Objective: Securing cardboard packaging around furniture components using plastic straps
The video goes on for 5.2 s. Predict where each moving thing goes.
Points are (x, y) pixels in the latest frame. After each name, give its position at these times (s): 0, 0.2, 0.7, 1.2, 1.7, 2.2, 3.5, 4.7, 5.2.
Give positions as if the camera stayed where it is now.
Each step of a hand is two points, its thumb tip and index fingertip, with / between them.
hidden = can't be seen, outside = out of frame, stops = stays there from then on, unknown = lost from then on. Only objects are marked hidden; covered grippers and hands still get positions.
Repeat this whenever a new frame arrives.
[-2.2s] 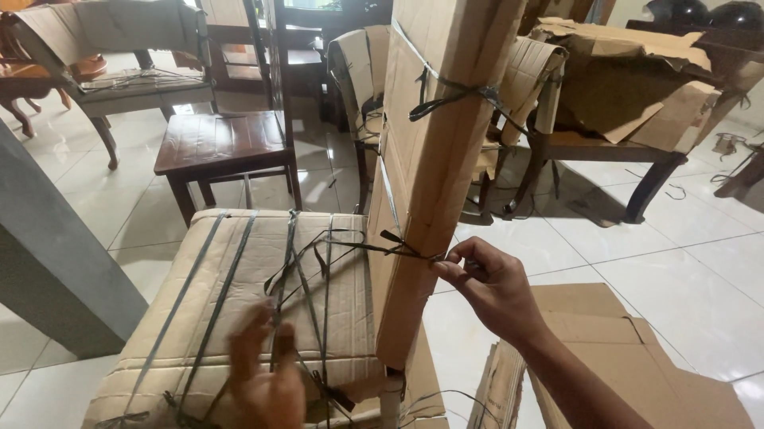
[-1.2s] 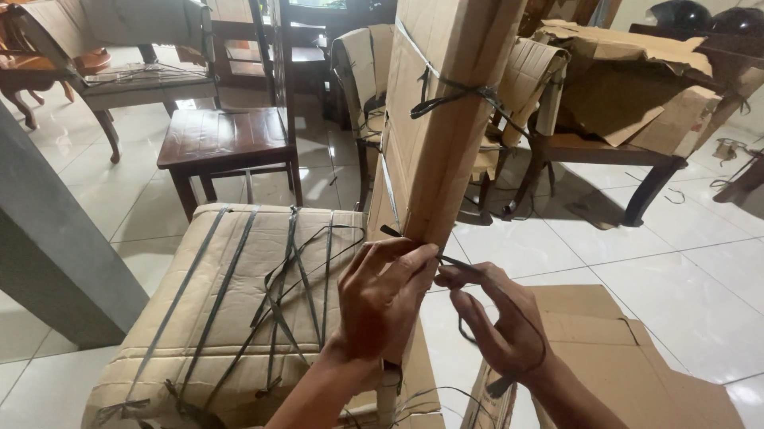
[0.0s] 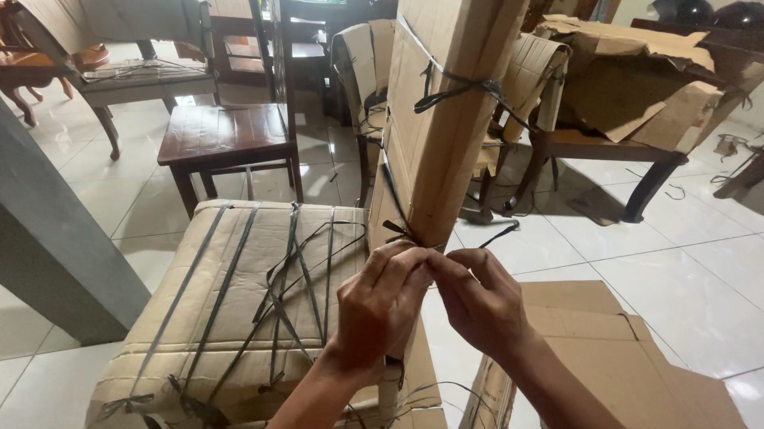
left hand: (430, 263)/(422, 249) (430, 267)/(420, 254) (431, 273)/(422, 265) (401, 260)/(400, 253) (425, 274)/(420, 274) (425, 278)/(422, 278) (372, 343)/(376, 324) (351, 351)/(349, 328) (351, 355)/(350, 330)
right hand: (434, 269)/(429, 257) (434, 271)/(431, 267) (437, 273)/(436, 274) (466, 254)/(462, 258) (455, 229)/(454, 213) (445, 248)/(445, 220) (441, 237)/(447, 223) (403, 367)/(405, 345) (395, 368)/(403, 343)

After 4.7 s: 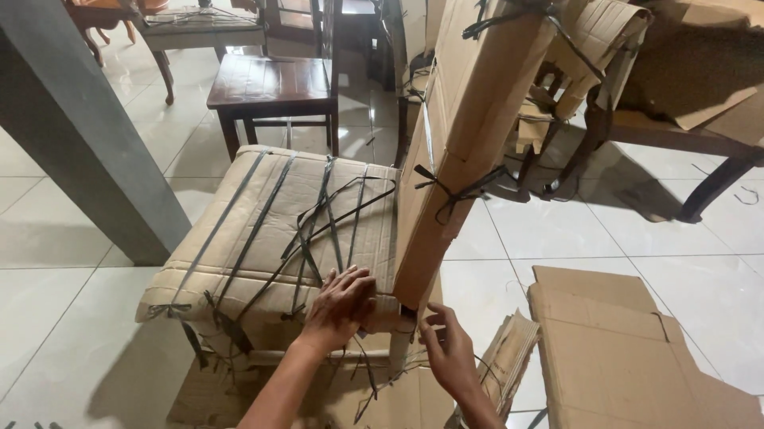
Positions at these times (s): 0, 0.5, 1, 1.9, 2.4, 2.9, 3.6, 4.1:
long black plastic strap: (313, 232) (313, 232) (313, 232) (318, 240) (353, 252) (370, 259) (364, 315) (370, 330)
left hand: (374, 303)/(374, 282) (373, 307)/(375, 283) (372, 309)/(374, 288) (338, 272)/(298, 241) (361, 326)/(363, 308) (413, 422)/(420, 422) (369, 369)/(379, 365) (389, 385)/(354, 363)
right hand: (423, 325)/(427, 306) (414, 325)/(425, 304) (409, 323)/(425, 297) (411, 322)/(428, 298) (414, 325)/(426, 322) (406, 329)/(389, 333) (379, 428)/outside outside

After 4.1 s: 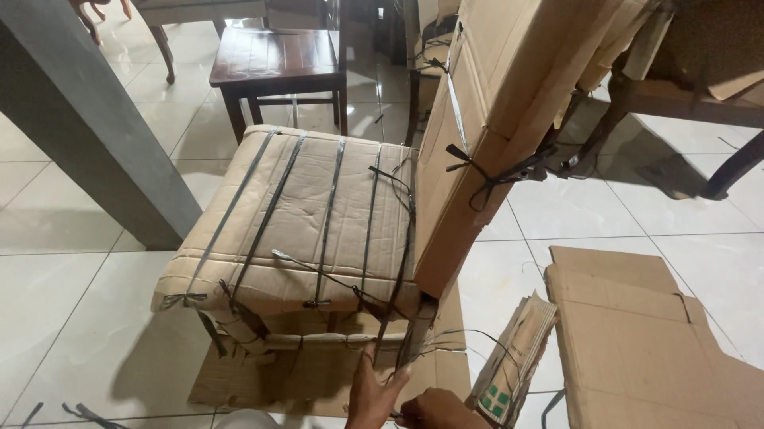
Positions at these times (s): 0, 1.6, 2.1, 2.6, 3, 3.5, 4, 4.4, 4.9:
long black plastic strap: (388, 316) (355, 376) (387, 387) (410, 358) (397, 371) (402, 355) (401, 371) (409, 360) (425, 305)
right hand: (399, 425)/outside (414, 368)/(420, 380) (402, 375)/(407, 392) (529, 305)/(523, 301) (401, 371)/(391, 362) (472, 325)/(473, 341) (406, 373)/(402, 382) (431, 356)/(435, 368) (489, 316)/(482, 334)

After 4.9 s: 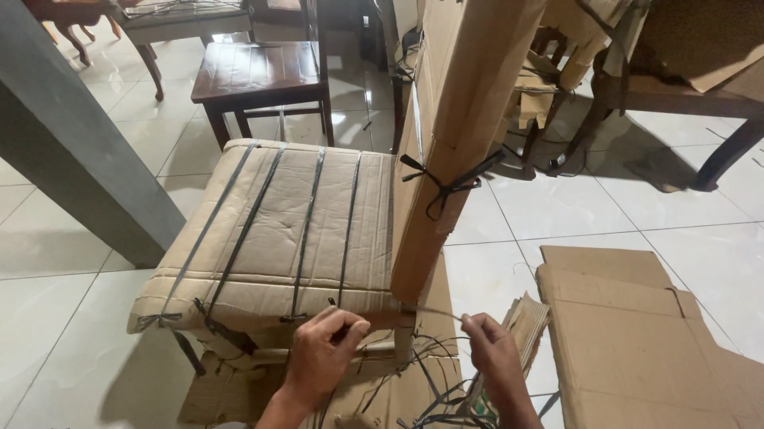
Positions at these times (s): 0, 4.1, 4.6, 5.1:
long black plastic strap: (400, 312) (394, 119) (390, 119) (386, 134)
left hand: (366, 327)/(363, 327) (393, 110)/(399, 115) (389, 115)/(394, 118) (377, 129)/(379, 127)

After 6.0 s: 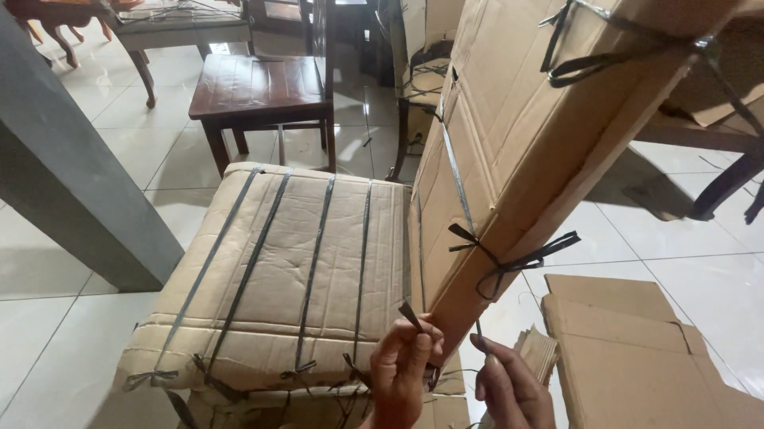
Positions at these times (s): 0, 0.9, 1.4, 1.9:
left hand: (427, 339)/(436, 342) (435, 368)/(443, 369) (453, 388)/(456, 387) (450, 388)/(453, 387)
right hand: (494, 365)/(473, 345) (485, 353)/(473, 328) (472, 369)/(456, 346) (462, 396)/(455, 380)

